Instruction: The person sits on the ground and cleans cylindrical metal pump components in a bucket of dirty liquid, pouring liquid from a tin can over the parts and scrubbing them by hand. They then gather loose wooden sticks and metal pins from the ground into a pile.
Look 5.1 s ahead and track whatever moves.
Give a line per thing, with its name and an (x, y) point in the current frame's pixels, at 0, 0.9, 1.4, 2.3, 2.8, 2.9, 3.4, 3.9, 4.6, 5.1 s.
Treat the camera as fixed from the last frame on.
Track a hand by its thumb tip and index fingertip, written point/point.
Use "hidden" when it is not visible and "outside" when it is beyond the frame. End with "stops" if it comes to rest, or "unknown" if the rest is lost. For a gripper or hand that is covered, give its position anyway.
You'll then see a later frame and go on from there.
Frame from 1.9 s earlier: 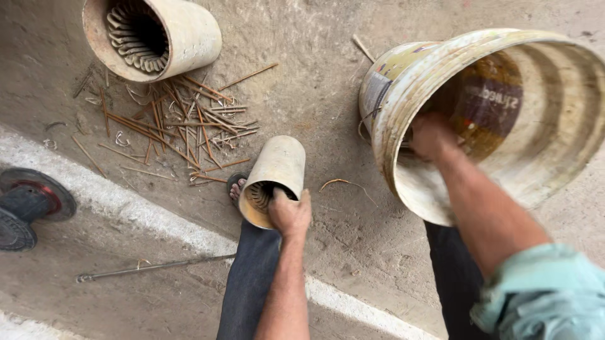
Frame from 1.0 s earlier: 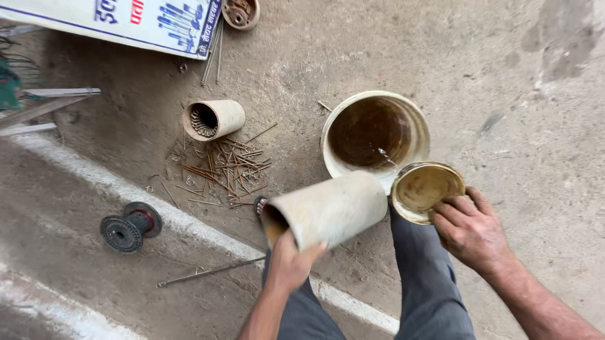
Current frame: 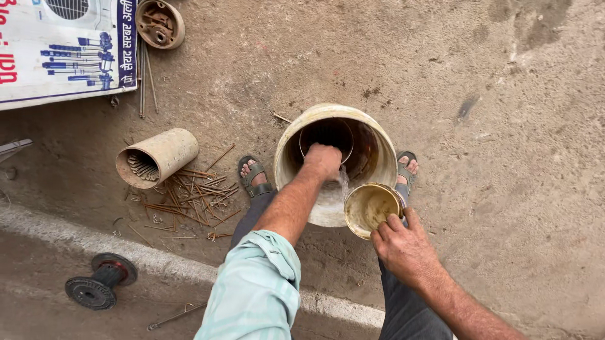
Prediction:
cylindrical metal pump stator: (326, 144) (316, 166) (307, 165) (300, 165) (298, 167) (298, 167) (299, 164) (295, 162) (304, 152) (309, 140)
small can with blue label: (374, 210) (369, 234) (321, 145) (330, 139) (338, 129) (334, 125) (327, 132) (319, 140) (339, 194) (346, 197)
left hand: (330, 171)/(331, 166) (335, 172)/(321, 164) (331, 196)/(320, 183) (306, 201)/(307, 194) (306, 198)/(308, 188) (308, 197)/(309, 188) (306, 194)/(309, 185) (305, 190)/(307, 182) (343, 155)/(336, 141) (346, 147)/(344, 134)
right hand: (382, 242)/(381, 235) (338, 258)/(347, 251) (308, 128)/(323, 125) (326, 127)/(340, 120) (336, 124)/(337, 113) (335, 129)/(337, 115) (310, 117)/(310, 106) (318, 149)/(319, 135) (352, 220)/(349, 210) (360, 224)/(363, 217)

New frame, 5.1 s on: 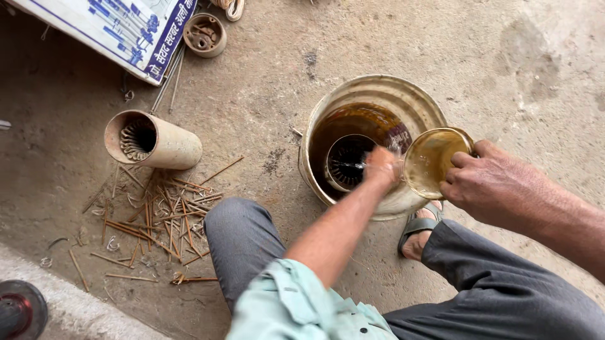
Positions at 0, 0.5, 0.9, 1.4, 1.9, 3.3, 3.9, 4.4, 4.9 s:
cylindrical metal pump stator: (352, 163) (351, 163) (351, 158) (357, 149) (356, 149) (339, 148) stops
small can with blue label: (440, 162) (425, 172) (434, 165) (461, 152) (480, 129) (376, 157) (439, 147) (433, 151) (446, 129)
left hand: (393, 171)/(391, 160) (370, 192)/(368, 186) (386, 169)/(382, 169) (385, 147)/(384, 145) (392, 161)/(388, 159) (343, 177)/(343, 170) (406, 150)/(380, 144) (373, 178)/(374, 169) (384, 149)/(364, 136)
right hand: (462, 196)/(462, 191) (453, 199)/(442, 191) (449, 195)/(449, 190) (455, 194)/(462, 191) (459, 172)/(466, 167) (384, 154)/(383, 154) (461, 177)/(465, 178) (447, 184)/(455, 181) (426, 162)/(430, 155)

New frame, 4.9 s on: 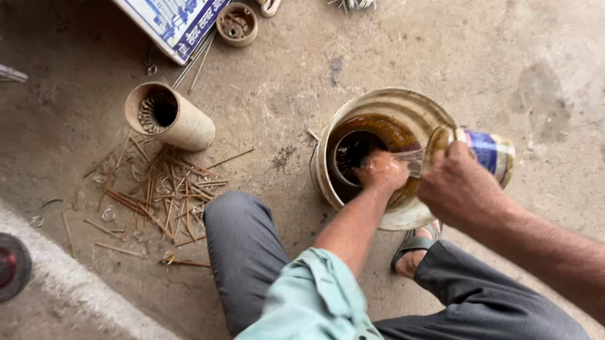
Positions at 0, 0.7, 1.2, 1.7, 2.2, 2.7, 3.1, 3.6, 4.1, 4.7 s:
cylindrical metal pump stator: (358, 159) (358, 162) (358, 160) (356, 162) (342, 154) (390, 161) (407, 158) (373, 177) (348, 175) (415, 153)
small can with blue label: (473, 156) (429, 173) (415, 145) (419, 161) (427, 176) (528, 120) (436, 146) (432, 129) (430, 227) (492, 218)
left hand: (399, 166)/(381, 151) (347, 200)/(348, 182) (354, 209)/(353, 204) (376, 181)/(375, 185) (366, 174)/(360, 171) (398, 172)/(389, 168) (410, 180)/(403, 166) (363, 204)/(361, 189) (342, 196)/(345, 181) (352, 185)/(353, 176)
right hand: (447, 185)/(452, 179) (423, 187)/(430, 175) (411, 158)/(412, 154) (415, 170)/(417, 163) (438, 187)/(440, 176) (575, 117)/(578, 107) (446, 133)/(439, 122) (470, 102)/(458, 115) (417, 159)/(408, 182) (486, 141)/(493, 129)

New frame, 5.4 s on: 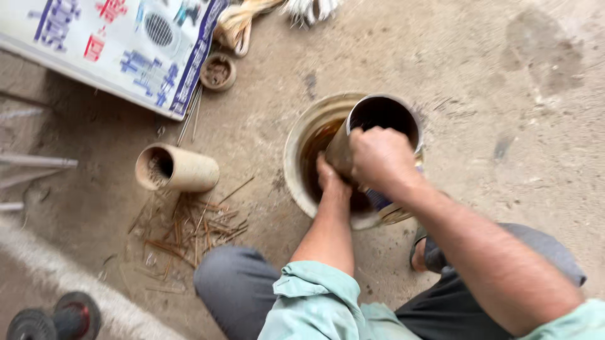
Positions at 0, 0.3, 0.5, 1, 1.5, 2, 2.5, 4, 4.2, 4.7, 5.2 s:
cylindrical metal pump stator: (371, 137) (361, 153) (368, 155) (368, 154) (344, 170) (336, 173) (344, 171) (340, 161) (343, 161) (345, 160) (347, 155)
small can with blue label: (392, 202) (378, 202) (376, 205) (374, 203) (381, 175) (387, 171) (389, 174) (434, 146) (423, 145) (407, 158) (407, 156)
left hand: (319, 150)/(336, 147) (308, 161)/(317, 165) (319, 163)/(338, 157) (332, 146)/(343, 146) (347, 148)/(347, 138) (337, 143)/(338, 147) (344, 143)/(344, 147) (380, 122)/(356, 127) (393, 179)/(369, 163) (385, 170)/(382, 172) (352, 181)/(354, 180)
right hand: (359, 157)/(364, 150) (354, 161)/(355, 156) (359, 165)/(358, 162) (353, 164)/(353, 160) (351, 141)/(367, 141) (384, 186)/(385, 178) (377, 176)/(380, 175) (450, 181)/(455, 183) (441, 177)/(440, 177) (426, 184)/(426, 187) (426, 184)/(429, 187)

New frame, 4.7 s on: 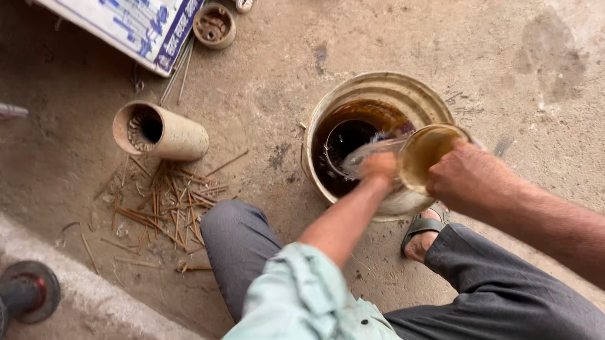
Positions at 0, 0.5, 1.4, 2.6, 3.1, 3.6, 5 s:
small can with blue label: (436, 159) (436, 156) (451, 151) (391, 163) (397, 157) (403, 150) (404, 136)
left hand: (394, 164)/(389, 165) (357, 171)/(358, 170) (336, 180)/(338, 175) (339, 194)/(335, 196) (350, 201)/(339, 195) (344, 190)/(336, 181) (336, 154)/(342, 146)
right hand: (453, 188)/(451, 191) (452, 188)/(455, 191) (444, 193)/(446, 191) (387, 159)/(390, 156) (382, 155)/(383, 157) (417, 163)/(418, 172) (365, 169)/(364, 156)

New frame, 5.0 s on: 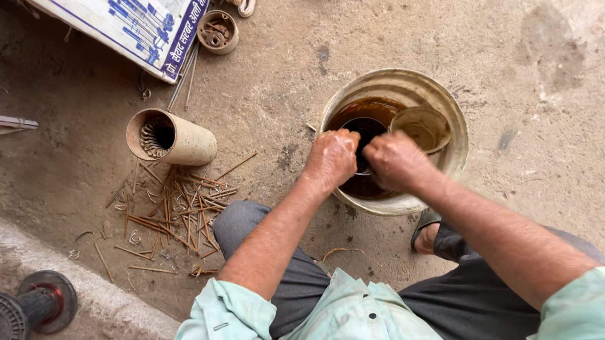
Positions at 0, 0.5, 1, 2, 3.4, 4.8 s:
cylindrical metal pump stator: (362, 144) (363, 146) (359, 145) (428, 172) (275, 198) (261, 204)
left hand: (351, 153)/(356, 145) (352, 127)/(350, 127) (344, 123)/(346, 125) (387, 119)/(390, 112) (252, 194)/(249, 190) (197, 164)/(200, 152)
right hand: (380, 167)/(377, 154) (364, 176)/(361, 170) (350, 174)/(353, 171) (447, 259)/(430, 236) (297, 218)/(292, 218) (241, 183)/(255, 177)

